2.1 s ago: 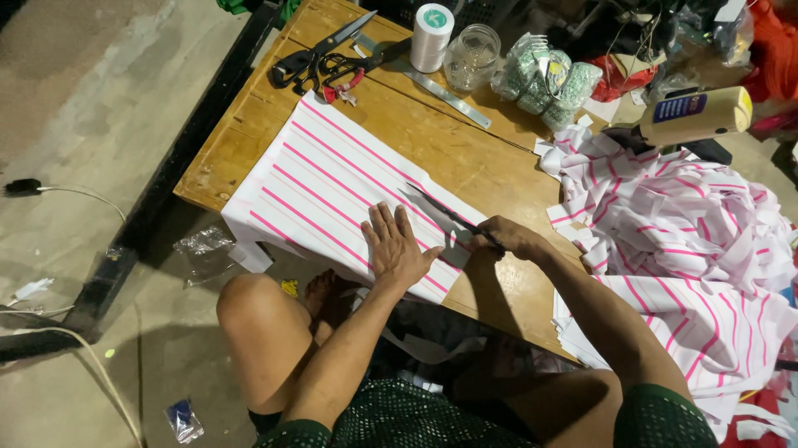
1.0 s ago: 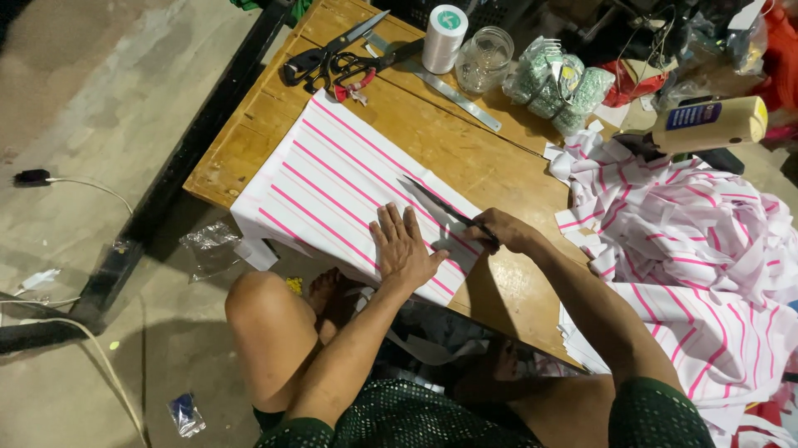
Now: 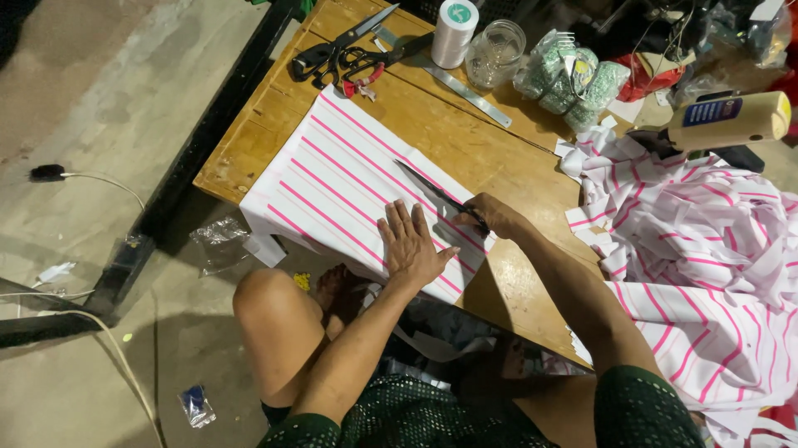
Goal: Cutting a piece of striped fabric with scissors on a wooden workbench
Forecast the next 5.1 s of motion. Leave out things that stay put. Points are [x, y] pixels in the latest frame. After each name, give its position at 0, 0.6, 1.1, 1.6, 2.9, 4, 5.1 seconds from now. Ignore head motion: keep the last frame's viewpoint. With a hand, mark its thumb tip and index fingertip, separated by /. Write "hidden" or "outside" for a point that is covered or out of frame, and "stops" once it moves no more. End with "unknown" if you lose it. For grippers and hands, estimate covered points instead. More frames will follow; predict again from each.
black fabric scissors: [454, 204] [456, 208] [483, 255] [470, 245] [457, 230] [439, 208] [422, 191]
white fabric piece with pink stripes: [364, 197] [369, 203] [393, 232] stops
left hand: [458, 251]/[415, 206] [375, 187]/[334, 153] [402, 222]/[364, 185] stops
right hand: [452, 222]/[469, 229] [452, 226]/[469, 231] [481, 273]/[498, 282] [465, 259]/[484, 268] [447, 243]/[469, 256] [435, 223]/[451, 231] [417, 205]/[434, 215]

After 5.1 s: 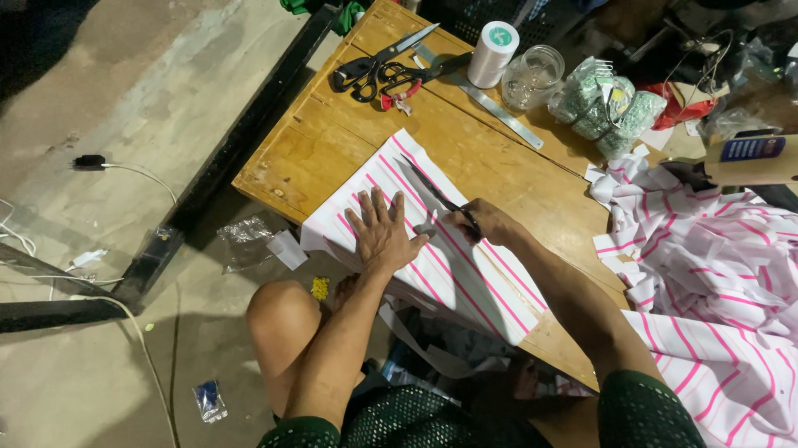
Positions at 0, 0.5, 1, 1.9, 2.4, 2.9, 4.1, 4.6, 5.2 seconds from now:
black fabric scissors: [449, 205] [444, 201] [440, 197] [430, 183] [480, 221] [474, 270] [456, 240] [494, 251] [500, 232]
white fabric piece with pink stripes: [418, 241] [418, 242] [418, 243] [416, 244] [414, 243] [408, 229] [389, 231] [423, 260] [407, 237]
narrow pink-striped fabric strip: hidden hidden hidden [469, 215] [469, 215] [469, 215] [775, 235] hidden hidden
left hand: [428, 238]/[398, 194] [429, 238]/[398, 194] [429, 237]/[398, 193] [429, 237]/[398, 194] [427, 235]/[398, 195] [429, 212]/[401, 183] [738, 252]/[757, 217] [422, 245]/[384, 213] [416, 192]/[389, 157]
right hand: [443, 219]/[459, 230] [436, 210]/[453, 224] [434, 207]/[447, 218] [425, 196]/[438, 206] [480, 243]/[490, 248] [492, 303]/[497, 298] [492, 270]/[493, 269] [517, 276]/[512, 275] [521, 265]/[520, 260]

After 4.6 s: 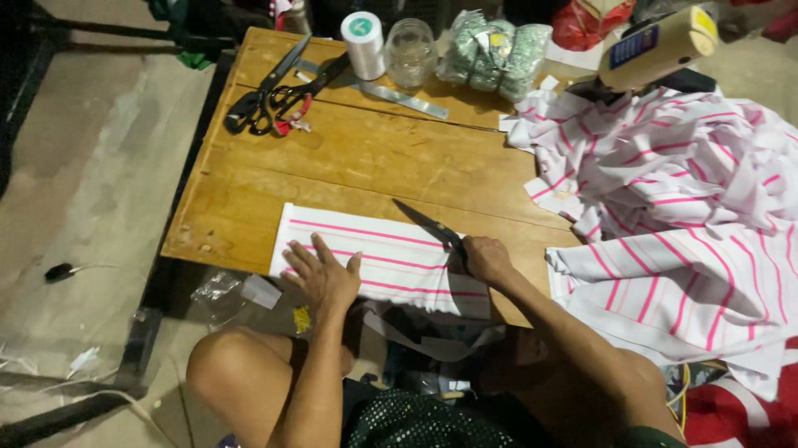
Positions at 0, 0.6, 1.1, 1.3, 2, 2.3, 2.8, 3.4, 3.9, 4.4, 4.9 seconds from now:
black fabric scissors: [443, 233] [441, 213] [439, 211] [439, 211] [494, 236] [541, 269] [537, 281] [529, 273] [531, 275] [528, 273] [525, 269]
white fabric piece with pink stripes: [380, 264] [360, 246] [354, 239] [357, 241] [356, 237] stops
left hand: [359, 254]/[314, 236] [338, 206]/[303, 182] [247, 204]/[246, 186] [275, 220]/[277, 208] [423, 265]/[379, 229] stops
right hand: [470, 250]/[468, 249] [470, 238]/[469, 233] [466, 232]/[467, 229] [467, 232]/[466, 227] [495, 263]/[511, 261] [561, 302]/[570, 301] [559, 310]/[570, 307] [551, 300]/[563, 298] [546, 300]/[562, 299] [548, 299]/[561, 298] [545, 295]/[558, 293]

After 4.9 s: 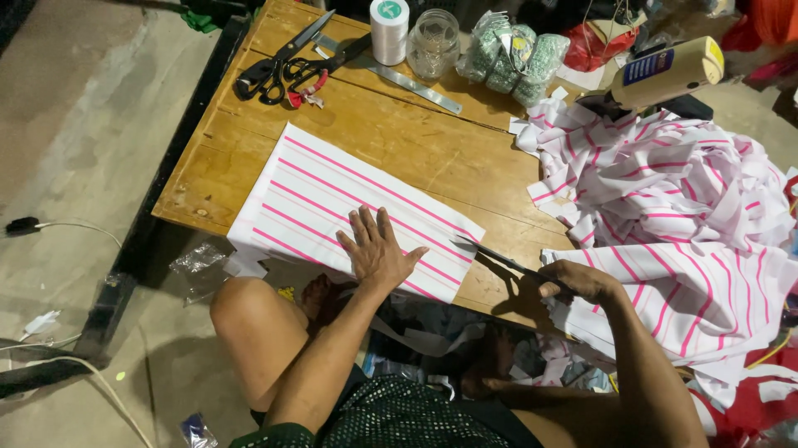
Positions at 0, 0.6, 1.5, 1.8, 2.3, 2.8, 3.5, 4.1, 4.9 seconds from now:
black fabric scissors: [517, 266] [513, 264] [497, 254] [498, 254] [496, 254] [497, 258] [492, 253] [490, 252] [481, 247]
right hand: [535, 292]/[546, 292] [531, 292]/[547, 293] [513, 282]/[527, 283] [513, 278]/[529, 281] [515, 275]/[530, 281] [512, 280]/[529, 286] [501, 279]/[519, 281] [501, 273]/[512, 278] [489, 263]/[501, 270]

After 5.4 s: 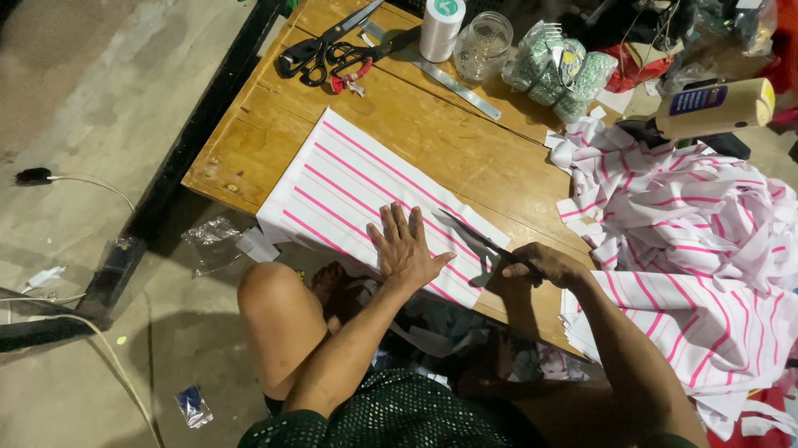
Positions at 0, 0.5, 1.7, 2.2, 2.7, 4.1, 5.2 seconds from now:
black fabric scissors: [496, 248] [490, 243] [477, 234] [464, 224] [455, 217] [437, 209] [424, 196]
left hand: [452, 257]/[415, 210] [451, 259]/[414, 210] [452, 258]/[415, 210] [450, 259]/[414, 209] [451, 259]/[415, 209] [340, 172]/[315, 142] [358, 181]/[325, 144]
right hand: [501, 275]/[516, 277] [495, 265]/[510, 271] [481, 253]/[497, 260] [470, 242]/[485, 252] [461, 236]/[473, 243] [443, 226]/[455, 234] [424, 212]/[446, 220]

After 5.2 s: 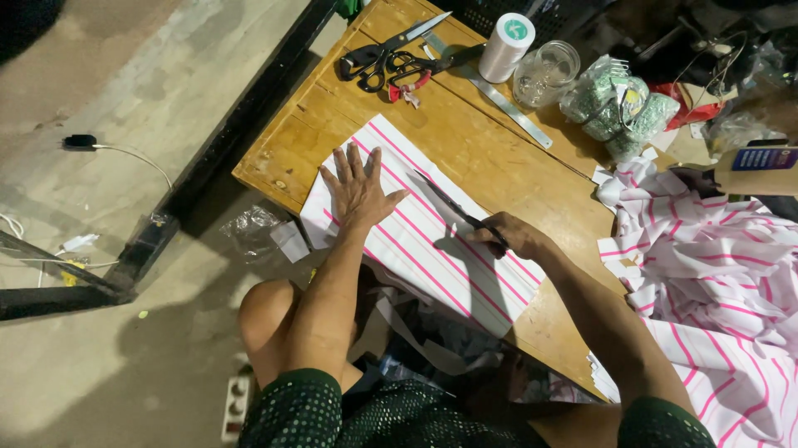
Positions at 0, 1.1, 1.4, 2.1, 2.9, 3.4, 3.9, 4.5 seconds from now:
black fabric scissors: [469, 218] [445, 196] [444, 194] [425, 178] [418, 172] [412, 168] [452, 232] [448, 247]
white fabric piece with pink stripes: [418, 230] [417, 231] [416, 230] [415, 232] [413, 232] [409, 236] [406, 236] [399, 224]
narrow pink-striped fabric strip: hidden hidden hidden hidden hidden [453, 202] [453, 202] [479, 202]
left hand: [404, 193]/[376, 152] [403, 194]/[375, 151] [404, 193]/[375, 150] [404, 193]/[374, 150] [398, 194]/[373, 150] [398, 196]/[372, 150] [384, 180]/[366, 154] [457, 181]/[452, 169]
right hand: [467, 234]/[487, 244] [444, 211]/[459, 221] [444, 212]/[459, 221] [421, 191]/[437, 202] [416, 189]/[431, 199] [414, 184]/[426, 194] [470, 260]/[472, 264] [465, 274]/[469, 273]

